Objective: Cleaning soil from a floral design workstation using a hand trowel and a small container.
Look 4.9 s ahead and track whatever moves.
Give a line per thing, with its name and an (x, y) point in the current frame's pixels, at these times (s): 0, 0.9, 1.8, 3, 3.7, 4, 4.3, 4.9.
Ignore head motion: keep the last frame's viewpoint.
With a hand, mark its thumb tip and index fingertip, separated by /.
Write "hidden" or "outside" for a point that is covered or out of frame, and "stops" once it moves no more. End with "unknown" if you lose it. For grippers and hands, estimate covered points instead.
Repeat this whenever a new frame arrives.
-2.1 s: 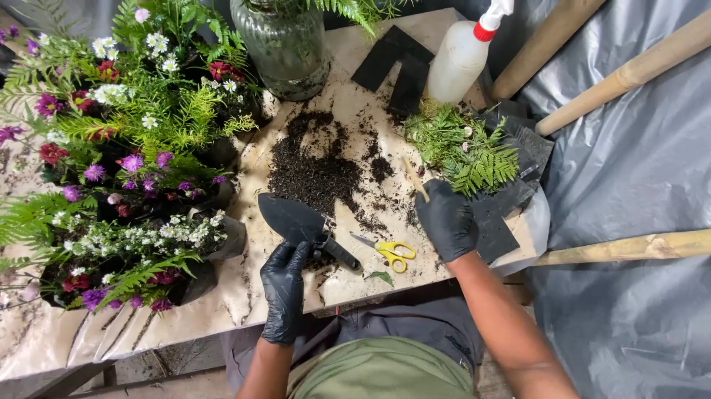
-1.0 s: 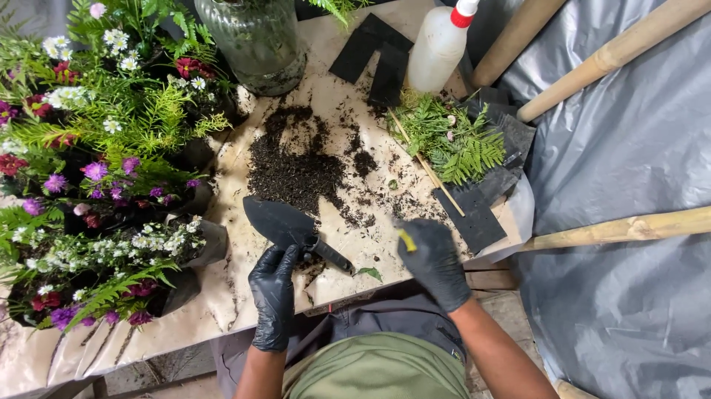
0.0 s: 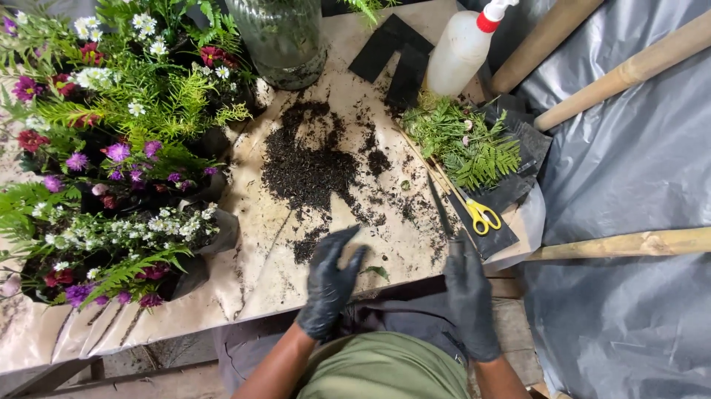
black hand trowel: (444, 216) (368, 153) (321, 119) (307, 112) (293, 104) (312, 109) (285, 135) (262, 129)
small pile of loose dark soil: (308, 166) (308, 164) (309, 161) (307, 167) (309, 168) (315, 165) (310, 164) (311, 180)
left hand: (366, 250)/(358, 229) (328, 220)/(284, 192) (310, 216)/(277, 191) (311, 217)/(285, 191) (312, 215)/(292, 195) (292, 185)/(273, 166) (322, 191)/(304, 172) (323, 194)/(303, 178)
right hand: (450, 259)/(462, 233) (382, 186)/(390, 170) (343, 138)/(335, 120) (329, 130)/(326, 111) (319, 121)/(308, 96) (334, 123)/(326, 100) (313, 144)/(297, 120) (267, 133)/(265, 109)

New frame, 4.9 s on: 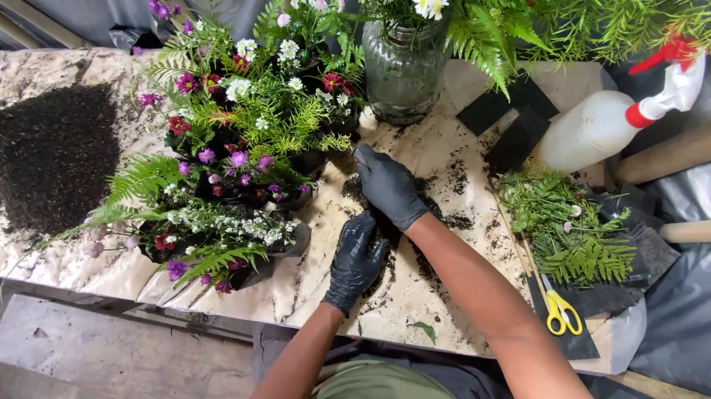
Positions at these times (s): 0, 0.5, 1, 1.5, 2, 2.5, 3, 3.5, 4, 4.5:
black hand trowel: (353, 158) (385, 127) (391, 196) (410, 223) (378, 317) (354, 294) (387, 321) (384, 287) (376, 230) (536, 342)
small pile of loose dark soil: (383, 219) (390, 206) (394, 217) (406, 226) (390, 229) (390, 229) (390, 229) (390, 229) (403, 218) (398, 221)
left hand: (391, 237)/(377, 216) (389, 238)/(377, 216) (388, 238)/(376, 215) (392, 209)/(381, 185) (318, 285)/(317, 261) (304, 292)/(305, 270) (307, 294)/(307, 271) (309, 291)/(308, 270) (310, 290)/(308, 269) (366, 262)/(361, 239)
right hand: (357, 164)/(362, 141) (398, 150)/(399, 122) (419, 218)/(414, 196) (427, 254)/(433, 230) (414, 351)/(394, 338) (395, 300)/(399, 284) (418, 339)/(411, 316) (414, 308)/(410, 292) (387, 270)/(397, 254) outside/(557, 385)

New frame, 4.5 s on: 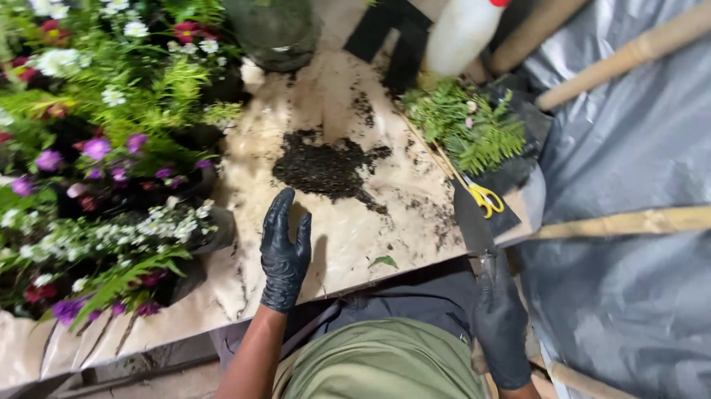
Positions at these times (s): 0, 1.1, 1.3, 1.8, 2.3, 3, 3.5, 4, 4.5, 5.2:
black hand trowel: (475, 227) (390, 176) (399, 155) (349, 135) (323, 86) (285, 67) (327, 103) (378, 183) (388, 214) (373, 145)
left hand: (305, 217)/(291, 194) (307, 215)/(291, 195) (307, 212)/(291, 194) (305, 212)/(288, 195) (304, 213)/(288, 195) (305, 212)/(288, 194) (301, 210)/(283, 193) (305, 155)/(293, 137) (297, 169)/(288, 147) (285, 162)/(272, 145)
right hand: (485, 280)/(501, 253) (433, 222)/(437, 200) (398, 210)/(403, 188) (382, 177)/(377, 147) (363, 120)/(360, 99) (339, 92)/(330, 76) (393, 145)/(380, 116) (397, 231)/(400, 201) (446, 221)/(431, 200) (421, 177)/(419, 149)

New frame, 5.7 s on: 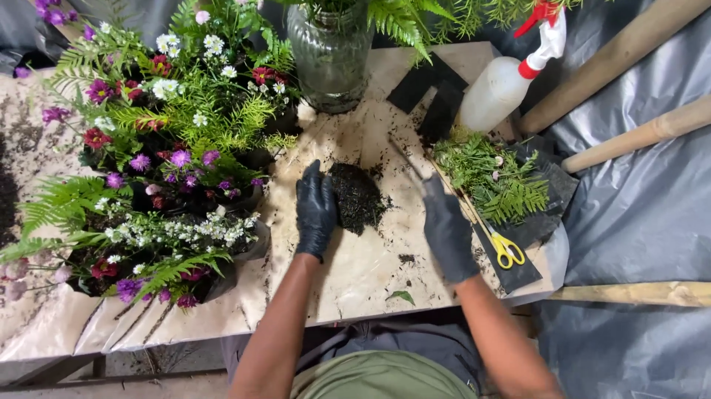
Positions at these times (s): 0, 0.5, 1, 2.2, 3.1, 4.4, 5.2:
black hand trowel: (411, 167) (377, 159) (412, 200) stops
small black plastic planter bag: (441, 113) (441, 113) (441, 113) (396, 187) (377, 254) (353, 263) (349, 264)
left hand: (329, 180)/(323, 163) (342, 185)/(337, 162) (326, 183)/(325, 163) (383, 193)/(357, 161) (357, 254)/(355, 240) (345, 244)/(335, 231) (340, 244)/(332, 232)
right hand: (414, 198)/(432, 197) (398, 189)/(398, 174) (428, 196)/(432, 181) (413, 204)/(410, 197) (369, 299)/(369, 262) (341, 290)/(342, 268) (352, 300)/(342, 272)

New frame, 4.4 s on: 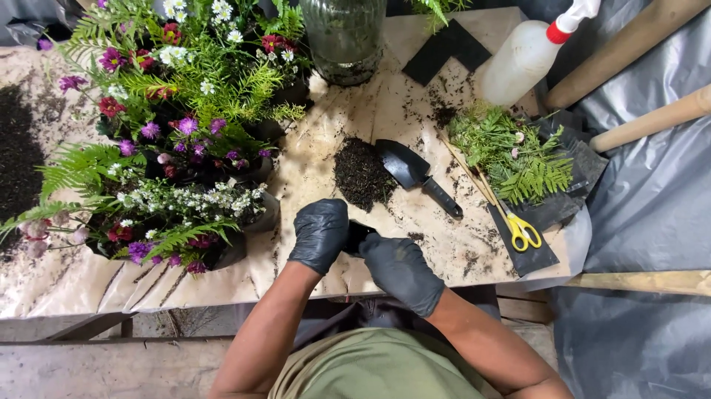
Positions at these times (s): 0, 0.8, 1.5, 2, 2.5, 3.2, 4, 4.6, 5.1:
black hand trowel: (414, 173) (414, 173) (414, 173) (414, 173) (414, 173) (414, 173) (414, 173) (433, 156) (424, 160)
small black plastic planter bag: (358, 237) (353, 238) (350, 240) (337, 228) (327, 205) (336, 204) (331, 203) (320, 199) (320, 199)
small pile of loose dark soil: (363, 173) (363, 173) (363, 173) (363, 173) (363, 173) (363, 173) (363, 173) (358, 159) (364, 154)
left hand: (353, 220)/(343, 207) (346, 219)/(339, 207) (344, 220)/(332, 208) (328, 211)/(317, 222) (315, 194)/(297, 194) (321, 192)/(318, 197) (317, 174)/(312, 180) (393, 180)/(385, 153) (374, 158)/(348, 142)
right hand: (342, 262)/(344, 240) (354, 272)/(344, 244) (330, 258)/(337, 232) (333, 278)/(324, 249) (379, 240)/(375, 213) (324, 243)/(334, 200) (369, 215)/(380, 188) (429, 192)/(434, 185) (416, 198)/(417, 186)

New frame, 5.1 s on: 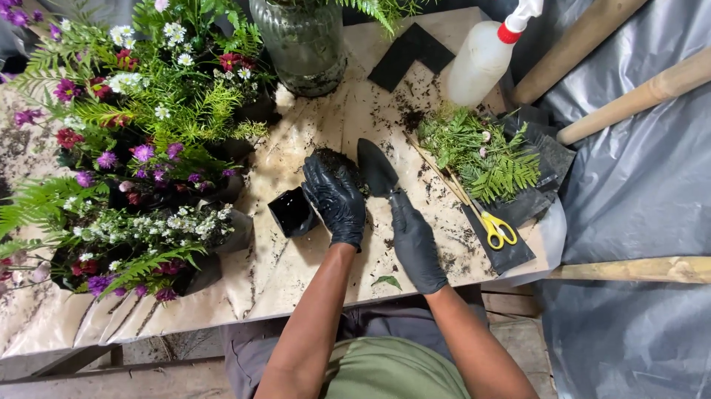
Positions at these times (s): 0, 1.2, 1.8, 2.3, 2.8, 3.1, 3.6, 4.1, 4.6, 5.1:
black hand trowel: (381, 175) (375, 191) (376, 177) (391, 162) (376, 172) (358, 172) (345, 174) (374, 223) (380, 180) (349, 154)
small black plastic planter bag: (293, 212) (303, 222) (285, 221) (319, 195) (335, 190) (333, 188) (310, 186) (289, 193) (295, 202) (284, 207)
small pile of loose dark soil: (336, 166) (344, 172) (340, 173) (333, 164) (330, 162) (316, 165) (316, 165) (316, 165) (321, 172) (327, 172)
left hand: (345, 170)/(317, 156) (315, 190)/(316, 170) (285, 167)/(284, 172) (298, 159)/(295, 164) (324, 166)/(322, 173) (324, 175)/(322, 181) (292, 175)/(290, 183) (269, 180)/(267, 185) (290, 190)/(279, 181) (348, 205)/(337, 185)
right hand: (387, 208)/(389, 196) (394, 197)/(387, 201) (396, 199)/(399, 185) (440, 171)/(428, 168) (425, 158)/(419, 161) (389, 155)/(397, 163) (382, 176)/(378, 156) (415, 237)/(408, 217) (413, 204)/(415, 182) (383, 175)/(378, 151)

